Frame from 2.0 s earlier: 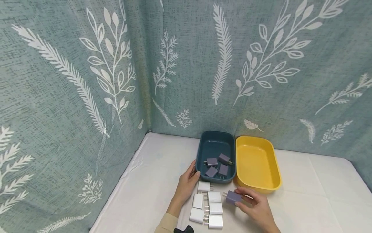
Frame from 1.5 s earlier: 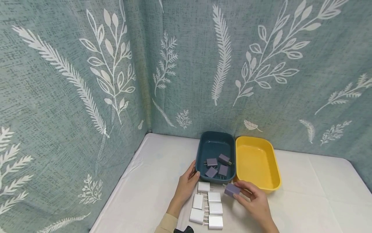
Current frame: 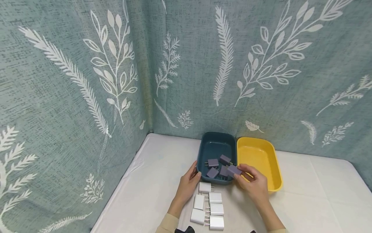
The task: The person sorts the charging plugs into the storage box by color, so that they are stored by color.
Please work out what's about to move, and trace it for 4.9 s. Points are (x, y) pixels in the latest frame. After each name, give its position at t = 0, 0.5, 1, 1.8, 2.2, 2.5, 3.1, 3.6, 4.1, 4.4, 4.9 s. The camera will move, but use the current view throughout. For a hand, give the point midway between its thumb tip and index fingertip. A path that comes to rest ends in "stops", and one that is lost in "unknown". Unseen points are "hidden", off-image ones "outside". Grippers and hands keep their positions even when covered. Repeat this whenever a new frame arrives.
purple charging plug: (234, 171) (233, 167) (233, 160) (231, 151) (229, 148) (230, 146) (230, 143) (224, 149) stops
right hand: (228, 168) (228, 163) (227, 158) (226, 148) (224, 145) (225, 144) (224, 140) (226, 142) (230, 145) (229, 146) (228, 149)

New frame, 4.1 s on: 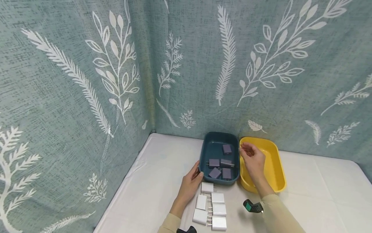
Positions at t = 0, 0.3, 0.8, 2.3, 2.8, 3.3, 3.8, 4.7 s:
right hand: (232, 145) (231, 146) (231, 149) (227, 164) (227, 166) (226, 172) (223, 178) (216, 183)

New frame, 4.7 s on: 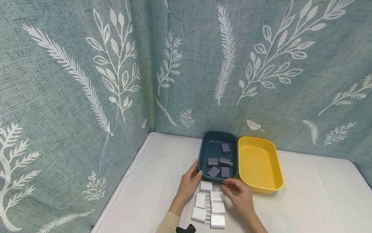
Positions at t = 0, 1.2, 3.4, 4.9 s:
right hand: (215, 182) (210, 188) (215, 191) (215, 191)

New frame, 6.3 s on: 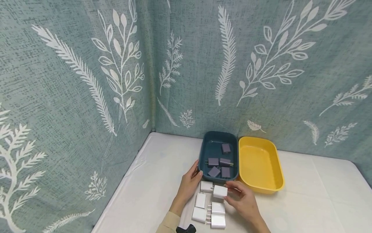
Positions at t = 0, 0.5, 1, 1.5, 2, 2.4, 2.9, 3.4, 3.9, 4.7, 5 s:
white charging plug: (220, 192) (226, 188) (231, 186) (232, 184) (237, 182) (240, 181) (243, 179) (245, 178) (247, 176) (250, 174) (251, 173)
right hand: (216, 188) (222, 185) (227, 183) (228, 183) (233, 181) (236, 180) (240, 179) (241, 176) (244, 176) (247, 174) (248, 173)

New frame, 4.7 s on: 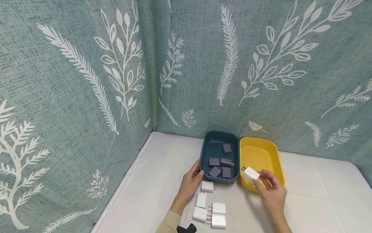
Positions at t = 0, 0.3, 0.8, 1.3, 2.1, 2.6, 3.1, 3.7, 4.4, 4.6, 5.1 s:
right hand: (248, 174) (248, 173) (251, 171) (252, 169) (253, 170) (255, 170) (252, 173) (249, 173) (243, 176) (240, 179) (235, 182)

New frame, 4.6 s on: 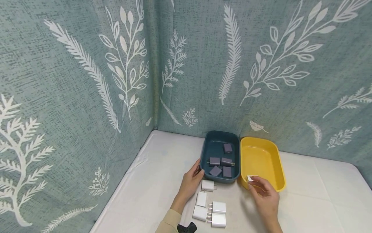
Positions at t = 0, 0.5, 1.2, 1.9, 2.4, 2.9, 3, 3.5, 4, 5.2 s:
white charging plug: (219, 208) (219, 208) (219, 208) (219, 208) (219, 208) (219, 207) (219, 207) (219, 205) (222, 200) (223, 200)
right hand: (240, 178) (235, 182) (228, 186) (218, 192) (215, 195) (213, 198) (213, 199) (213, 198) (218, 196) (218, 195)

